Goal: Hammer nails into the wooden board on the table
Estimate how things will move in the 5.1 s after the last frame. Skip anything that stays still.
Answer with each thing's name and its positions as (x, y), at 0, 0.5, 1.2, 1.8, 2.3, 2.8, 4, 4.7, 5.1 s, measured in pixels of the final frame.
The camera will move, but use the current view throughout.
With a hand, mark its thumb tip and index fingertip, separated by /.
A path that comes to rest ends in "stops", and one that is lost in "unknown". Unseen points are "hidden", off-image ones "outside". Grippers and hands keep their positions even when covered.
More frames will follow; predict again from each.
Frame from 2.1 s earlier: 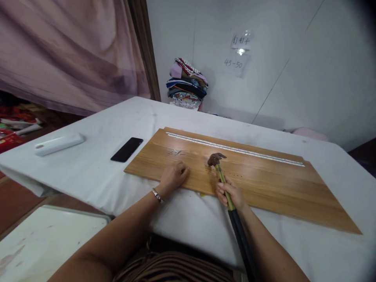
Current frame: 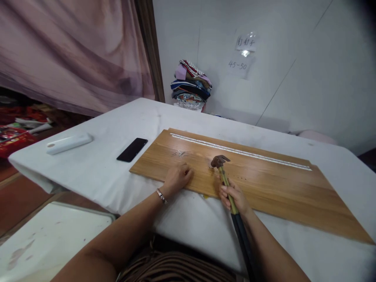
claw hammer with black grip: (234, 210) (235, 210) (235, 210) (234, 210) (229, 203) (183, 180) (183, 190) stops
left hand: (191, 169)/(188, 177) (191, 169)/(188, 177) (191, 169)/(188, 177) (196, 169)/(193, 176) (229, 169)/(227, 173) (212, 149)/(208, 157) (212, 164)/(207, 171) stops
right hand: (221, 186)/(218, 179) (220, 186)/(217, 179) (221, 186)/(217, 179) (221, 185)/(219, 180) (224, 185)/(219, 170) (250, 169)/(251, 164) (256, 169)/(255, 166) stops

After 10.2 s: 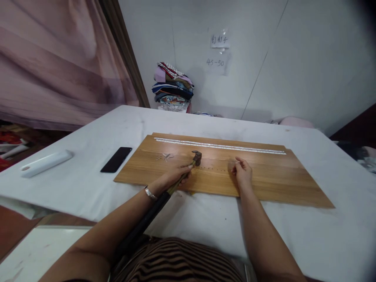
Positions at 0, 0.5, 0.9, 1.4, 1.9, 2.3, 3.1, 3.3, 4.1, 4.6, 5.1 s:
claw hammer with black grip: (169, 193) (169, 193) (169, 191) (168, 191) (168, 191) (168, 192) (169, 192) (169, 192) (169, 188) (207, 168) (228, 193)
left hand: (195, 165)/(190, 174) (195, 165)/(189, 173) (195, 164)/(189, 174) (194, 164)/(188, 173) (194, 164)/(190, 172) (195, 165)/(190, 172) (195, 165)/(190, 173) (195, 165)/(190, 173) (195, 158)/(193, 164) (210, 134)/(209, 142) (221, 167)/(217, 171)
right hand: (234, 160)/(235, 158) (234, 160)/(235, 158) (234, 160)/(234, 159) (234, 160)/(234, 159) (234, 160)/(234, 158) (234, 160)/(234, 158) (234, 160)/(234, 158) (234, 160)/(234, 158) (233, 162)/(232, 158) (212, 164)/(208, 162) (214, 174)/(219, 177)

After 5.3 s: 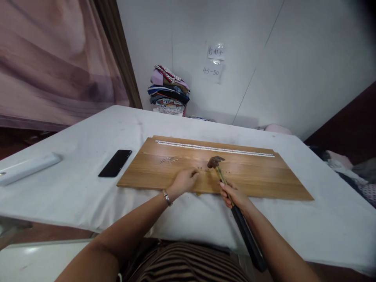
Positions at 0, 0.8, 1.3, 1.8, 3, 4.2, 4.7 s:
claw hammer with black grip: (233, 204) (221, 204) stops
left hand: (199, 174)/(199, 177) (188, 172)/(189, 176) stops
right hand: (218, 182)/(220, 186) (208, 181)/(211, 186) (206, 181)/(210, 186) (208, 181)/(213, 189) (209, 181)/(215, 188) (207, 184)/(212, 187) (208, 188)/(211, 186)

